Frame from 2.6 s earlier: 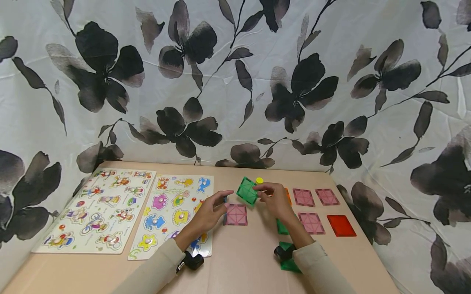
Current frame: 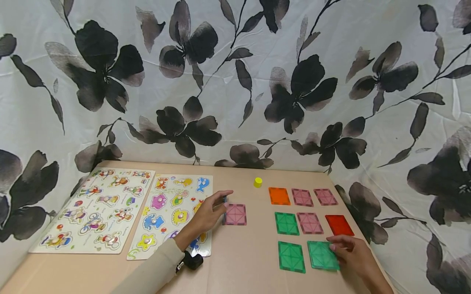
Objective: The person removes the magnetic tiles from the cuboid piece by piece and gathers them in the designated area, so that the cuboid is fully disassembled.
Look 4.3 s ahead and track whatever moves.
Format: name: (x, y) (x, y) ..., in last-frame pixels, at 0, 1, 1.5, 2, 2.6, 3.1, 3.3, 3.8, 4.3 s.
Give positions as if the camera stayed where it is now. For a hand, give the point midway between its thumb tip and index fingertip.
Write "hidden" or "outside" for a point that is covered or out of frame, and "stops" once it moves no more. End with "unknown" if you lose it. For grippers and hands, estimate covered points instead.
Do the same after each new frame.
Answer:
pink square magnetic tile: (235, 215) (235, 215) (235, 215) (234, 215) (235, 215) (239, 215) (245, 214) (268, 220) (298, 230)
blue square magnetic tile: (224, 203) (225, 204) (225, 205) (221, 208) (216, 210) (218, 212) (222, 210) (234, 218) (247, 234)
left hand: (229, 200) (229, 200) (229, 201) (224, 205) (214, 211) (216, 212) (219, 212) (232, 221) (245, 235)
right hand: (330, 246) (299, 222) (258, 217) (236, 214) (232, 216) (237, 217) (244, 217) (268, 222) (298, 231)

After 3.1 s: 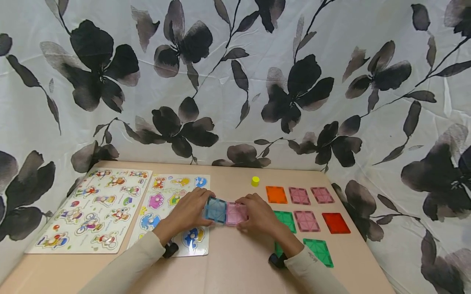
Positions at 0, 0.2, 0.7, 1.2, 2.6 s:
pink square magnetic tile: (236, 214) (243, 213) (266, 218) (295, 228) (346, 252)
blue square magnetic tile: (216, 211) (219, 209) (232, 217) (244, 233) (251, 252)
left hand: (213, 211) (216, 211) (229, 220) (242, 234) (249, 254)
right hand: (235, 216) (241, 215) (265, 220) (295, 229) (345, 255)

